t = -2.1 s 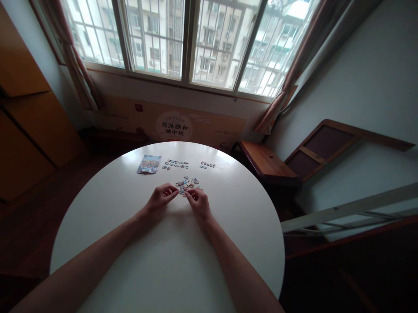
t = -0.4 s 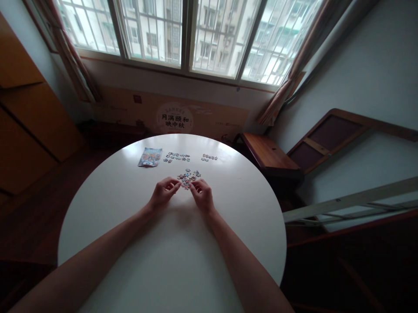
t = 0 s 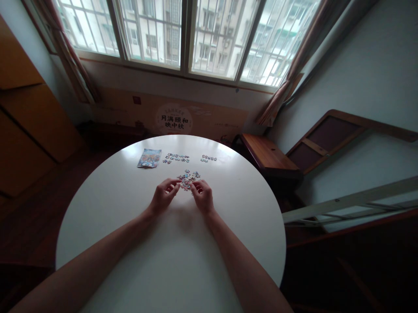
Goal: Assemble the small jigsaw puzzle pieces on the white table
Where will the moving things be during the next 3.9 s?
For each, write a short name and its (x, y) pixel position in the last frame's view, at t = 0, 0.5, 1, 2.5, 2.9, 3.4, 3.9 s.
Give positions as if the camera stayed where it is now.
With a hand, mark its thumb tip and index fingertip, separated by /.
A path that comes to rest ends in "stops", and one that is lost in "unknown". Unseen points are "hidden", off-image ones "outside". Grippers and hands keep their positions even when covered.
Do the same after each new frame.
small jigsaw puzzle piece: (191, 183) (192, 182) (193, 183) (189, 183) (185, 185) (184, 186) (182, 189)
left hand: (181, 185)/(182, 182) (186, 192)/(186, 177) (182, 188)/(185, 181) (179, 185)/(178, 185) (181, 187)/(180, 187) (181, 188)/(180, 188) (182, 191)/(182, 192)
right hand: (191, 184)/(189, 187) (194, 182)/(192, 185) (194, 183)/(191, 185) (191, 186)/(187, 181) (187, 188)/(184, 183) (185, 189)/(182, 187) (182, 191)/(183, 190)

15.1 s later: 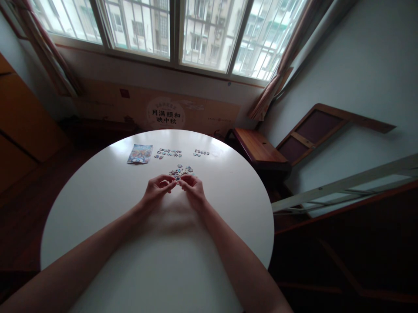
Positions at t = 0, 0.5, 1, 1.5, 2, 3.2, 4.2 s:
left hand: (177, 184)/(175, 181) (177, 183)/(176, 179) (174, 180)/(174, 177) stops

